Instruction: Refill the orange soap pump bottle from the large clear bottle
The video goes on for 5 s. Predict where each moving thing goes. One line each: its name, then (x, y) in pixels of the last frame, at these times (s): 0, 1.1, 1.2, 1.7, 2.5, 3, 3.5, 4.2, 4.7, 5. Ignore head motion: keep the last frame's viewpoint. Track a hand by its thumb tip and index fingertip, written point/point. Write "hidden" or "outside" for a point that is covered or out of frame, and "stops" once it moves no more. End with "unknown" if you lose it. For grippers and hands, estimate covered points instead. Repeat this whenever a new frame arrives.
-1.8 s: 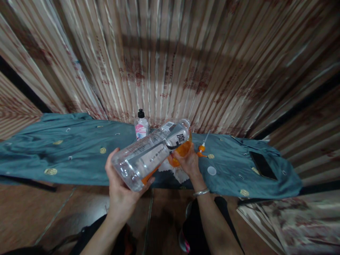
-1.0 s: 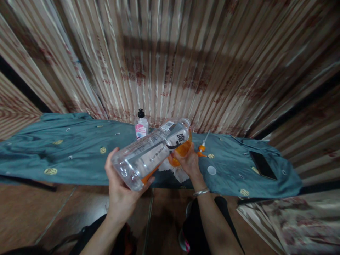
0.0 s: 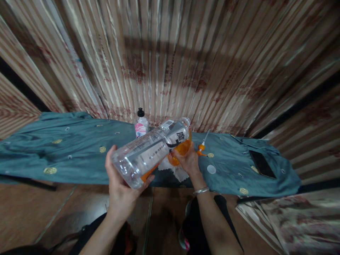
left hand: (154, 173)/(115, 145) (154, 173)/(117, 145) (154, 174)/(117, 145) (153, 174)/(115, 145) (152, 173)/(127, 154) stops

